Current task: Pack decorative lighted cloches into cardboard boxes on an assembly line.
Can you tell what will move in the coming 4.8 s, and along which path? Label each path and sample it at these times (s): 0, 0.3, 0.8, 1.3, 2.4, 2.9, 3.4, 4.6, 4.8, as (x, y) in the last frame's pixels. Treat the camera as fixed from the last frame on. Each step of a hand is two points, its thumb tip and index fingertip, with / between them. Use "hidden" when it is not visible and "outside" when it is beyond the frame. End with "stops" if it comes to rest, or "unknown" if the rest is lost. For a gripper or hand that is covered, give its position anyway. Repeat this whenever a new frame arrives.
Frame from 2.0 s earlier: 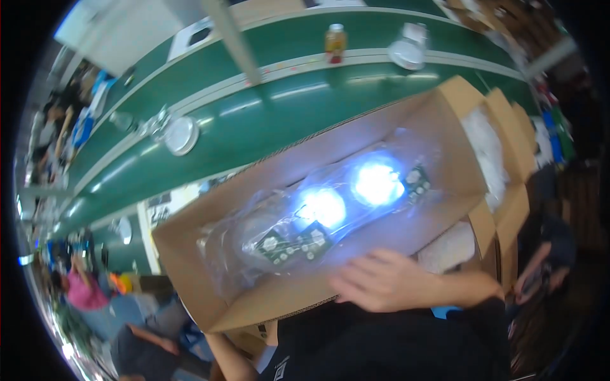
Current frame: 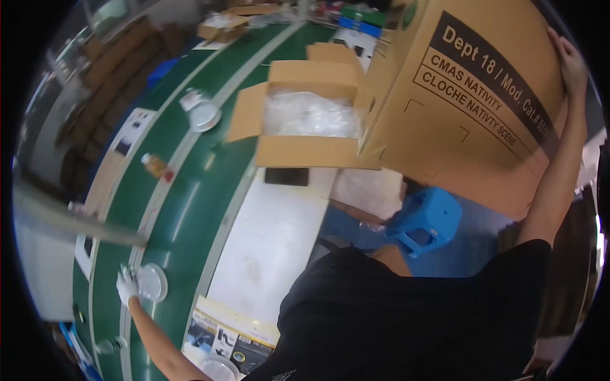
printed cardboard box: (467, 105) (496, 151) (446, 161) (437, 175) hidden hidden hidden hidden hidden
printed cardboard box: hidden hidden hidden hidden outside (362, 378) outside (265, 337) (288, 314)
clear lighted cloche with green tag: (147, 282) (149, 274) (163, 309) (211, 316) (211, 322) stops
clear plastic bag: hidden hidden hidden hidden hidden hidden hidden (289, 328) (280, 305)
left hand: (128, 267)/(120, 269) (124, 278)/(124, 281) (128, 304)/(126, 309) (173, 326)/(172, 327) (358, 356)/(362, 368) (355, 364)/(365, 364) outside (278, 306)/(287, 309) (294, 360)/(279, 354)
right hand: (553, 46)/(554, 54) (532, 103)/(542, 118) (468, 146)/(477, 155) (445, 167)/(449, 166) (336, 218)/(342, 217) (342, 222)/(347, 220) (323, 256)/(324, 254) (342, 263)/(307, 237) (363, 208)/(335, 191)

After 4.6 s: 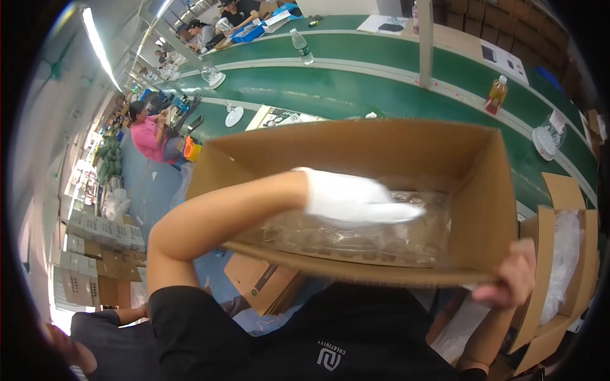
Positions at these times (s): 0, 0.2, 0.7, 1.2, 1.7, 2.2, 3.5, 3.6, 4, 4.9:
printed cardboard box: (357, 202) (378, 233) (413, 241) (408, 222) (414, 213) (432, 168) stops
clear lighted cloche with green tag: (355, 146) (355, 146) (355, 146) (357, 145) (360, 111) outside (413, 93) (417, 98) (455, 102) (438, 72)
clear plastic bag: (362, 233) (384, 226) (414, 227) (415, 206) stops
left hand: (422, 222)/(401, 234) (317, 232)/(323, 216) (345, 238)/(340, 234) (345, 146)/(364, 133) (361, 83)/(361, 82) outside outside/(482, 20) (455, 11)/(482, 17) (395, 21)/(407, 19) (494, 92)/(518, 67)
right hand: (465, 305)/(494, 259) (521, 323)/(528, 290) (547, 309)/(538, 303) (556, 272)/(550, 287) (544, 280)/(553, 276) (462, 109)/(466, 62) (520, 102)/(460, 112) (515, 109)/(457, 116) (534, 120)/(479, 114) (534, 106)/(485, 98)

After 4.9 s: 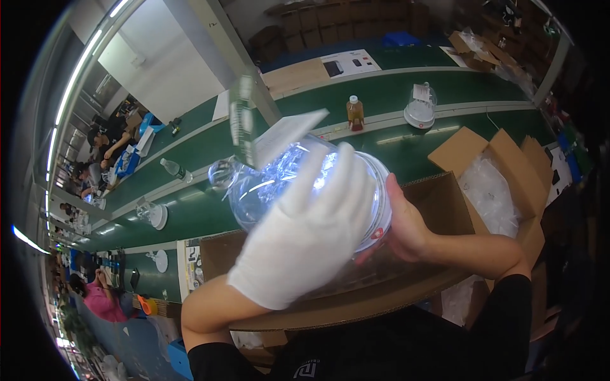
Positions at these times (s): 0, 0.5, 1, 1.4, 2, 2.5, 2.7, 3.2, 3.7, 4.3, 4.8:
clear lighted cloche with green tag: (305, 195) (319, 195) (311, 223) (292, 246) (282, 260) (284, 279) (293, 276) (287, 279) (295, 279) (287, 286) (261, 296)
clear plastic bag: (362, 274) (362, 274) (362, 274) (362, 274) (362, 274) (362, 274) (362, 274) (319, 250) (345, 241) stops
left hand: (350, 222)/(364, 185) (211, 168)/(188, 112) (272, 237)/(272, 195) (236, 242)/(247, 192) (248, 244)/(235, 256) (276, 267)/(258, 272) (279, 273)/(263, 273) (279, 303)/(259, 300) (289, 312)/(269, 307) (275, 319)/(256, 314) (226, 323)/(200, 320)
right hand: (392, 172)/(350, 182) (395, 179)/(354, 190) (390, 187)/(349, 210) (384, 202)/(346, 222) (395, 202)/(363, 229) (379, 267)/(365, 263) (334, 267)/(319, 261) (302, 269)/(291, 261) (281, 258)/(272, 257) (320, 263)/(318, 265) (298, 281)/(276, 280)

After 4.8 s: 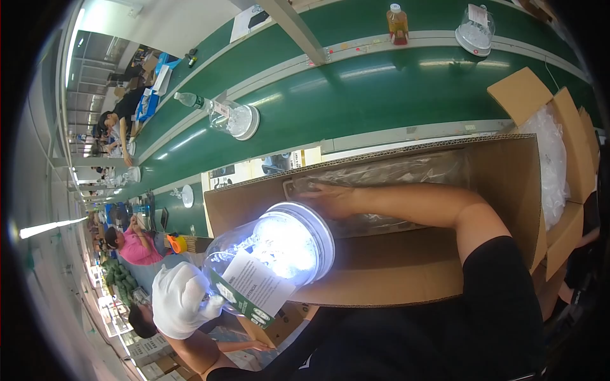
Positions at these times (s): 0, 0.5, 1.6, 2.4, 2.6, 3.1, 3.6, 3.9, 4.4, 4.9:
clear lighted cloche with green tag: (274, 253) (304, 231) (289, 210) (299, 216) (297, 216) (299, 216) (296, 215) (300, 214) (305, 213) (307, 208)
clear plastic bag: (391, 195) (391, 200) (374, 206) (370, 214) (379, 205) (370, 209) (381, 207) (385, 207) (381, 206) (385, 201)
left hand: (228, 291)/(201, 286) (274, 243)/(251, 238) (278, 204)/(261, 200) (289, 216)/(273, 210) (288, 217)/(272, 211) (293, 215)/(278, 209) (290, 220)/(275, 211) (292, 222)/(277, 216) (306, 232)/(292, 228) (300, 224)/(287, 220)
right hand: (327, 216)/(303, 214) (368, 205)/(356, 200) (370, 220)/(364, 210) (359, 225)/(364, 222) (352, 231)/(353, 221) (345, 250)/(336, 252) (357, 215)/(351, 208) (360, 210)/(346, 196) (352, 203)/(335, 182) (354, 203)/(336, 184)

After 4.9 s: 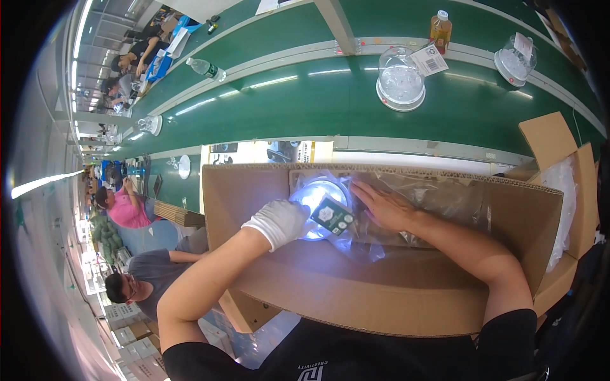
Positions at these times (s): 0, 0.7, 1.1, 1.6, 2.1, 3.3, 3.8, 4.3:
clear lighted cloche with green tag: (400, 80) (400, 80) (400, 80) (439, 75) (458, 81) (490, 79) (503, 98) (555, 87)
clear plastic bag: (405, 214) (391, 220) (397, 206) (400, 208) (397, 210) (401, 206) (400, 207) (404, 219)
left hand: (311, 225)/(296, 217) (286, 182)/(284, 177) (306, 177)/(310, 174) (289, 194)/(286, 194) (288, 194)/(286, 193) (322, 182)/(332, 181) (305, 178)/(305, 176) (303, 192)/(310, 178)
right hand: (370, 210)/(355, 186) (405, 220)/(404, 218) (459, 55)/(452, 49) (463, 74)/(457, 62) (487, 78)/(480, 68) (574, 83)/(563, 58) (579, 102)/(569, 75) unknown

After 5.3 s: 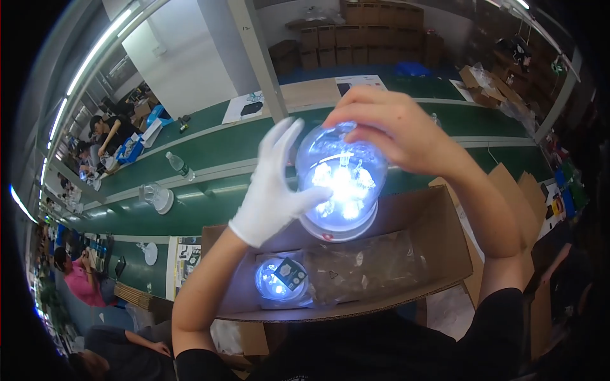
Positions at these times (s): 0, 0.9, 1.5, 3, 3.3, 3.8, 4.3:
clear lighted cloche with green tag: (340, 181) (341, 192) (337, 188) (333, 207) (340, 186) (334, 203) (346, 228)
left hand: (325, 194)/(300, 131) (348, 174)/(377, 168) (335, 128)/(326, 59) (357, 250)/(359, 205) (383, 233)/(403, 203) (336, 165)/(303, 118) (306, 220)/(291, 212)
right hand: (350, 138)/(335, 126) (352, 233)/(339, 217) (394, 188)/(369, 191) (397, 190)/(366, 200) (402, 188)/(368, 197) (403, 197)/(372, 204) (408, 198)/(386, 201)

